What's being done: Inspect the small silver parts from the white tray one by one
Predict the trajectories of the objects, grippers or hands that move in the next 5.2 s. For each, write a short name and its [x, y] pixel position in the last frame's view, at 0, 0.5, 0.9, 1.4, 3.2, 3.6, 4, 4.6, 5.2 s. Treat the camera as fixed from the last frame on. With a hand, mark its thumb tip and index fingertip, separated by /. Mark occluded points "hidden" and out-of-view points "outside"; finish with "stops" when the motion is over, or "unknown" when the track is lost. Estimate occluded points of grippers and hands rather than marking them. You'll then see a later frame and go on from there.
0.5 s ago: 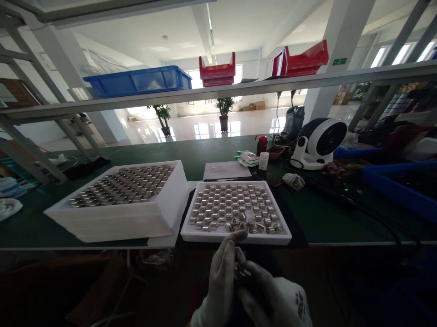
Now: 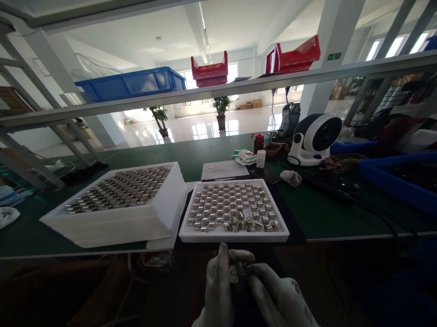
small thin metal tool: hidden hidden [262, 257] [272, 261] hidden hidden [258, 261] [266, 265] [273, 255]
left hand: [225, 244]/[251, 258] [227, 246]/[242, 269] [253, 208]/[254, 205] [257, 219]/[256, 214] unknown
right hand: [251, 278]/[239, 272] [238, 281]/[233, 277] [272, 269]/[262, 258] [282, 270]/[270, 261] [246, 278]/[233, 263] [249, 278]/[235, 269] [265, 274]/[258, 257] [275, 274]/[263, 265] [278, 261]/[267, 257]

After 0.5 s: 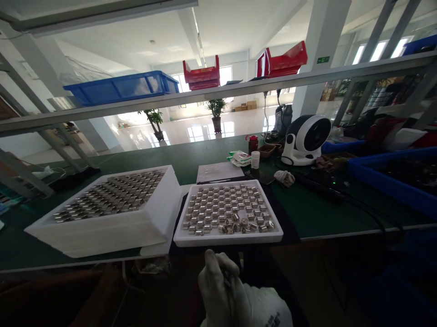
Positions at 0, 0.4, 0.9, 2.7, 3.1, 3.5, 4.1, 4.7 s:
small thin metal tool: hidden [256, 259] [266, 262] hidden hidden [252, 263] [260, 266] [267, 256]
left hand: [221, 250]/[236, 272] [247, 209]/[248, 206] [252, 221]/[251, 216] unknown
right hand: [233, 284]/[228, 281] [266, 270]/[256, 259] [275, 271]/[263, 262] [239, 281]/[226, 266] [242, 280]/[229, 272] [259, 276]/[251, 259] [269, 275]/[258, 266] [272, 262]/[261, 258]

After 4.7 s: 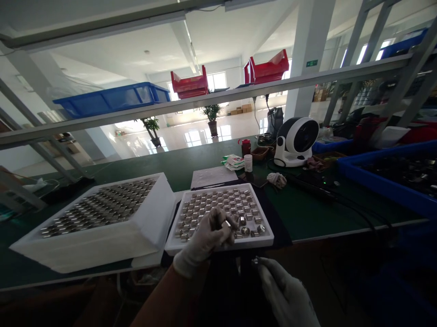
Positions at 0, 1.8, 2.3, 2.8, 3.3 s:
small silver cylindrical part: [227, 224] [224, 280] [218, 284] [220, 283] hidden
small thin metal tool: [255, 261] hidden [226, 279] [246, 264] [261, 252]
left hand: [232, 228]/[224, 226] [207, 262]/[223, 256] [201, 254]/[231, 267] [202, 256]/[225, 284] [258, 221]/[257, 224]
right hand: [259, 267]/[251, 263] [228, 294]/[220, 273] [231, 287]/[221, 288] [236, 302]/[233, 316] [269, 263]/[262, 253]

